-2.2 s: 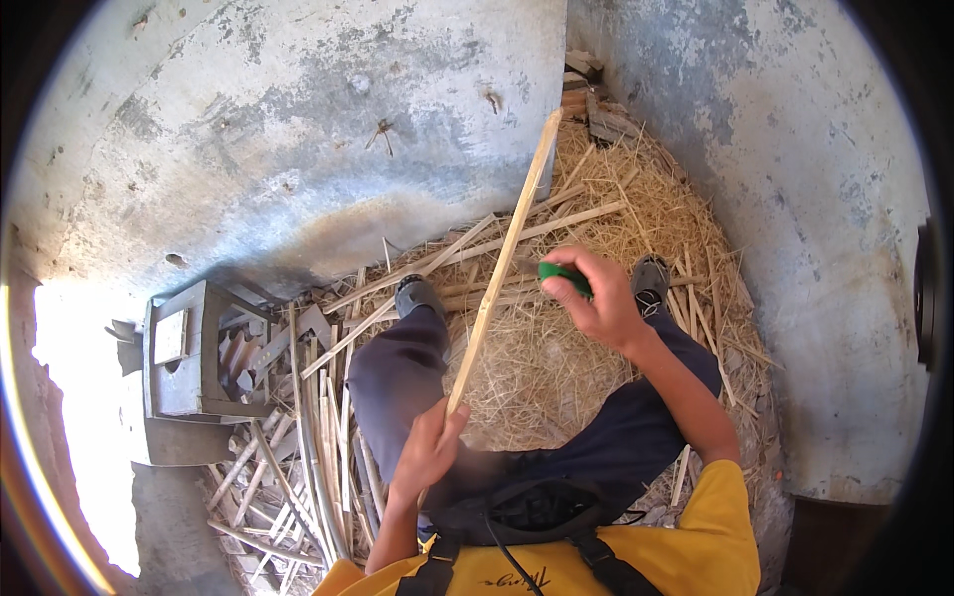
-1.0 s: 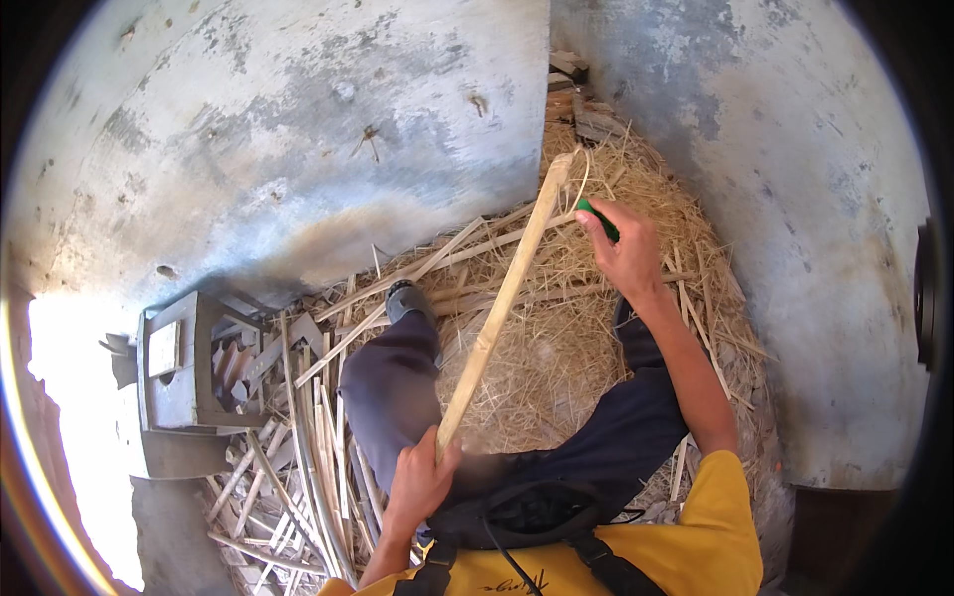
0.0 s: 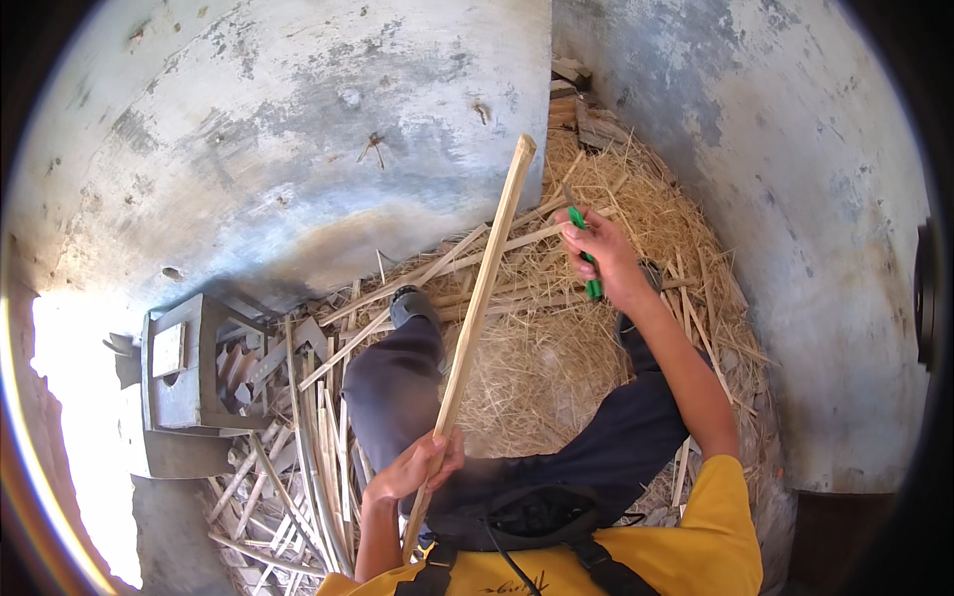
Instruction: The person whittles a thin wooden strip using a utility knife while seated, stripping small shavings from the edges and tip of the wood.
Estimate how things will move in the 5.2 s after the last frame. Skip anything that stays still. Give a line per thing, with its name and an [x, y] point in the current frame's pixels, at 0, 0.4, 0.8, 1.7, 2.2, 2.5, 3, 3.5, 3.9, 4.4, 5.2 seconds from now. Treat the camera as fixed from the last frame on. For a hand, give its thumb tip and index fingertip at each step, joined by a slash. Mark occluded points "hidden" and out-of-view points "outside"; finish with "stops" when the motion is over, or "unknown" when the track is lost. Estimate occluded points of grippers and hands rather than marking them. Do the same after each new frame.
long pale wooden strip: [474, 319] [500, 322] [489, 311] [483, 273] [488, 279] [489, 287] [510, 339] [484, 295] [489, 288] [493, 311] [495, 308]
green utility knife: [586, 246] [589, 252] [587, 262] [518, 329] [532, 301] [532, 299] [596, 203] [527, 310] [527, 313] [558, 252] [534, 307]
left hand: [443, 434]/[456, 456] [453, 432]/[478, 460] [444, 412]/[450, 425] [464, 383]/[452, 396] [472, 388]/[452, 397] [471, 401]/[450, 408] [472, 441]/[452, 441] [465, 411]/[435, 417] [472, 411]/[443, 416] [469, 437]/[444, 439] [472, 427]/[443, 430]
right hand: [564, 229]/[555, 223] [560, 234]/[550, 225] [571, 239]/[557, 224] [507, 345]/[508, 319] [518, 319]/[519, 294] [523, 312]/[522, 287] [580, 210]/[580, 202] [516, 319]/[516, 297] [515, 330]/[511, 302] [541, 264]/[543, 248] [520, 317]/[528, 303]

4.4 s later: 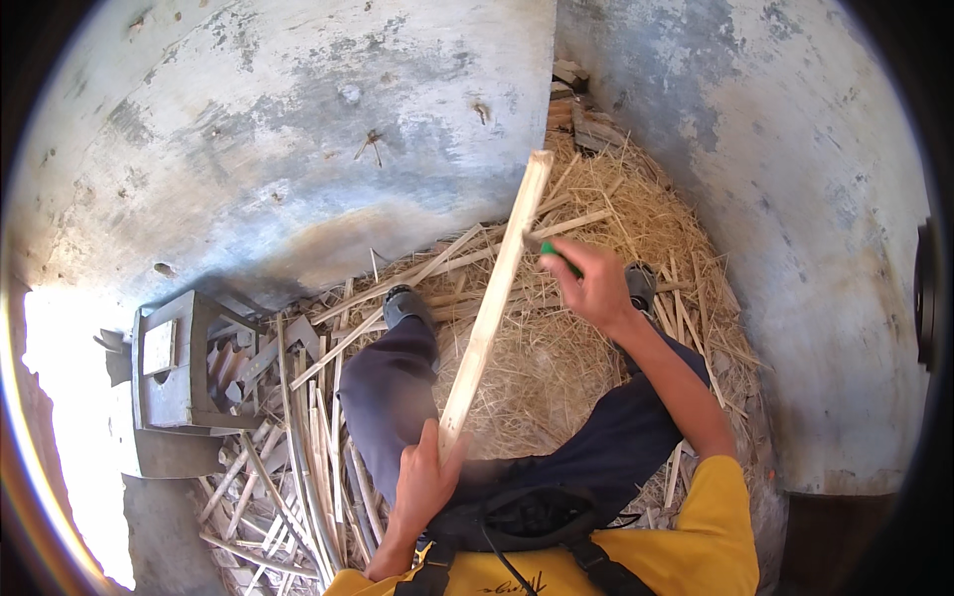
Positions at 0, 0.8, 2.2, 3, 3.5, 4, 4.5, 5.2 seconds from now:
long pale wooden strip: [490, 313] [492, 310] [481, 330] [492, 292] [485, 308] [485, 332] [482, 314] [490, 298]
green utility knife: [558, 255] [533, 309] [573, 223] [524, 318] [545, 271] [576, 222] [557, 270] [525, 317]
left hand: [467, 439]/[441, 441] [469, 429]/[440, 432] [456, 447]/[427, 451] [472, 416]/[439, 421] [468, 429]/[435, 436] [464, 452]/[430, 458] [459, 437]/[431, 435] [466, 413]/[440, 421]
right hand: [541, 266]/[542, 250] [519, 319]/[527, 305] [557, 227]/[558, 226] [510, 334]/[517, 315] [532, 278]/[539, 270] [562, 223]/[565, 223] [540, 280]/[544, 276] [511, 330]/[519, 314]

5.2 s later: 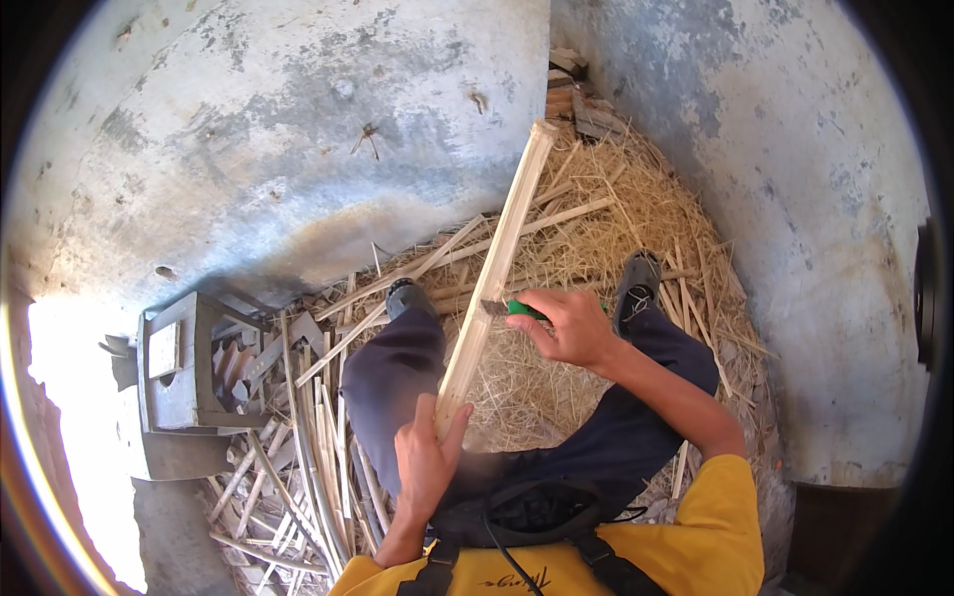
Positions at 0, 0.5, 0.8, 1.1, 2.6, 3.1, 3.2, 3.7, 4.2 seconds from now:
long pale wooden strip: [489, 291] [483, 301] [485, 338] [474, 319] [488, 311] [483, 335] [485, 337] [492, 331] [506, 324]
green utility knife: [525, 310] [529, 291] [571, 223] [582, 246] [543, 257] [566, 214] [571, 216] [645, 204] [622, 214]
left hand: [467, 408]/[442, 417] [460, 420]/[436, 426] [460, 448]/[433, 456] [447, 437]/[425, 449] [455, 422]/[450, 438] [449, 448]/[438, 460] [450, 448]/[437, 460] [456, 435]/[429, 446] [464, 437]/[434, 446]
right hand: [510, 324]/[519, 306] [516, 296]/[523, 277] [558, 223]/[563, 226] [566, 220]/[555, 234] [529, 280]/[533, 266] [551, 217]/[556, 211] [555, 215]/[552, 222] [631, 174]/[622, 170] [589, 205]/[585, 198]

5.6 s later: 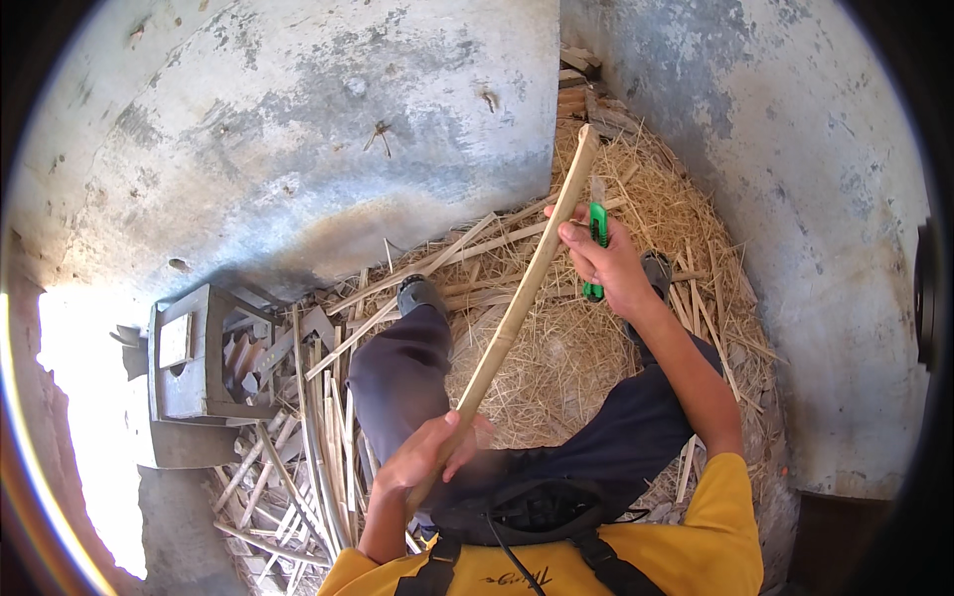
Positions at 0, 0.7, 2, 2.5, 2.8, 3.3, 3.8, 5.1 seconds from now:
long pale wooden strip: [519, 310] [485, 266] [497, 279] [510, 308] [465, 297] [495, 284] [498, 282] [486, 338]
green utility knife: [598, 238] [589, 234] [524, 323] [603, 203] [628, 204] [526, 328] [522, 330] [580, 244]
left hand: [448, 406]/[485, 430] [473, 355]/[473, 363] [483, 370]/[455, 367] [479, 412]/[455, 409] [458, 397]/[435, 398] [481, 383]/[455, 377] [484, 381]/[463, 379] [463, 432]/[443, 426]
right hand: [564, 224]/[550, 208] [573, 247]/[573, 237] [514, 336]/[512, 310] [587, 209]/[589, 202] [618, 203]/[614, 204] [511, 343]/[520, 323] [507, 345]/[515, 325] [566, 231]/[560, 246]

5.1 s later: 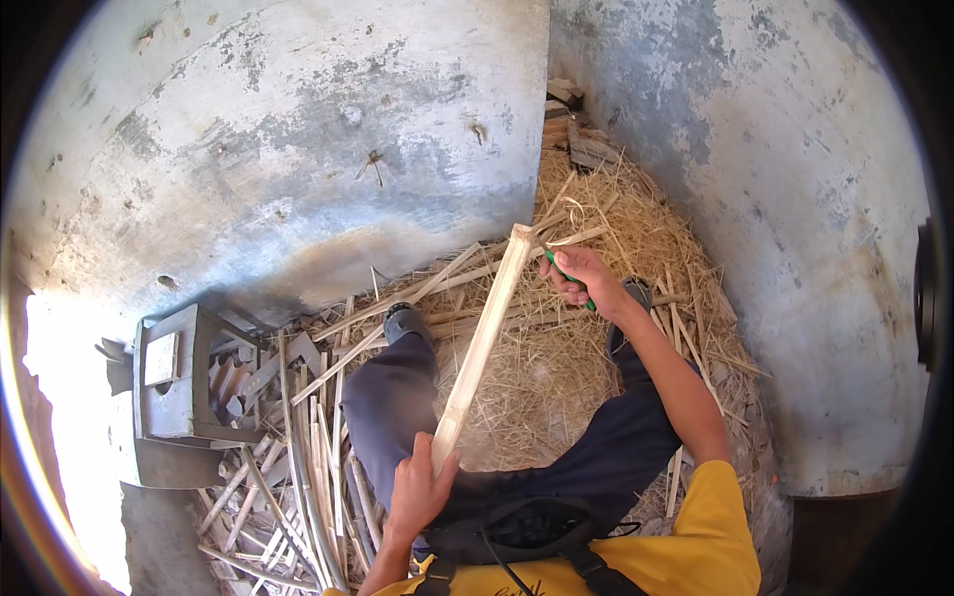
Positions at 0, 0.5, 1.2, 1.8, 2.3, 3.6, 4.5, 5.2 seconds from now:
long pale wooden strip: [475, 362] [477, 357] [487, 367] [491, 376] [470, 374] [476, 309] [475, 310] [481, 364]
green utility knife: [565, 271] [604, 233] [583, 251] [596, 248] [569, 263] [507, 351] [503, 348] [556, 263]
left hand: [455, 453]/[435, 448] [460, 445]/[436, 440] [466, 450]/[445, 449] [461, 459]/[445, 464] [443, 450]/[421, 448] [463, 397]/[443, 399] [459, 404]/[442, 411] [458, 450]/[440, 448]
right hand: [552, 260]/[545, 274] [574, 232]/[572, 224] [553, 256]/[553, 253] [563, 261]/[565, 259] [578, 269]/[562, 261] [498, 363]/[497, 339] [495, 362]/[493, 337] [543, 267]/[548, 253]

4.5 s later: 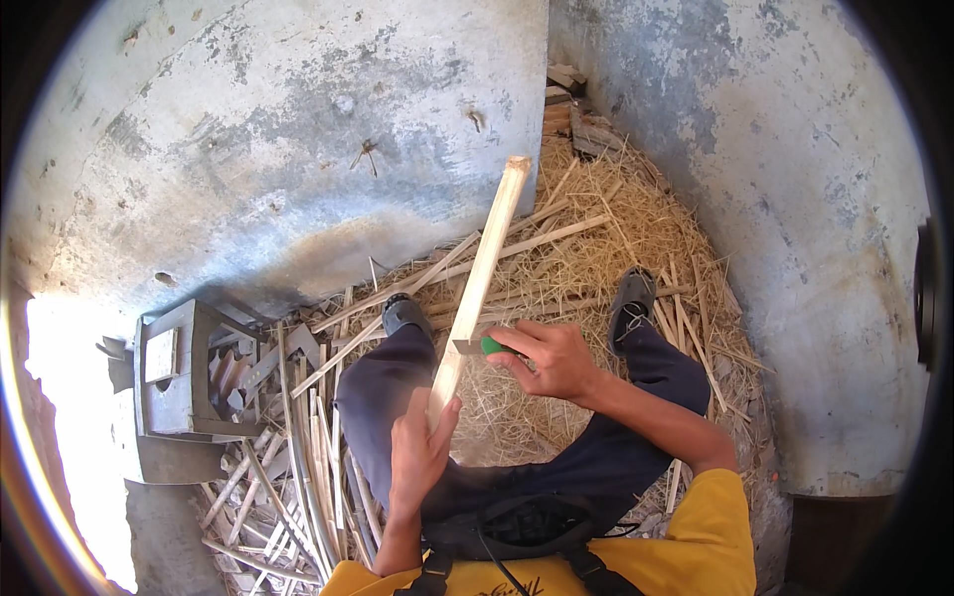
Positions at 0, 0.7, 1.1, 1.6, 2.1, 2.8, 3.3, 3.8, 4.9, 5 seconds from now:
long pale wooden strip: [471, 305] [477, 360] [465, 340] [473, 314] [477, 314] [477, 348] [471, 365] [491, 354] [483, 347] [484, 344]
green utility knife: [499, 346] [556, 257] [559, 283] [505, 357] [508, 351] [550, 262] [564, 261] [602, 238] [595, 246] [589, 254]
left hand: [454, 402]/[437, 410] [454, 449]/[435, 446] [455, 427]/[433, 427] [465, 405]/[443, 401] [462, 410]/[448, 417] [459, 441]/[448, 443] [453, 452]/[438, 448] [469, 443]/[447, 435] [460, 427]/[455, 434] [456, 424]/[460, 434]
right hand: [491, 360]/[489, 334] [542, 260]/[548, 246] [543, 293]/[537, 288] [493, 371]/[492, 346] [493, 367]/[492, 340] [535, 271]/[540, 255] [549, 262]/[546, 270] [572, 233]/[571, 211] [571, 248]/[572, 237] [570, 260]/[576, 240]

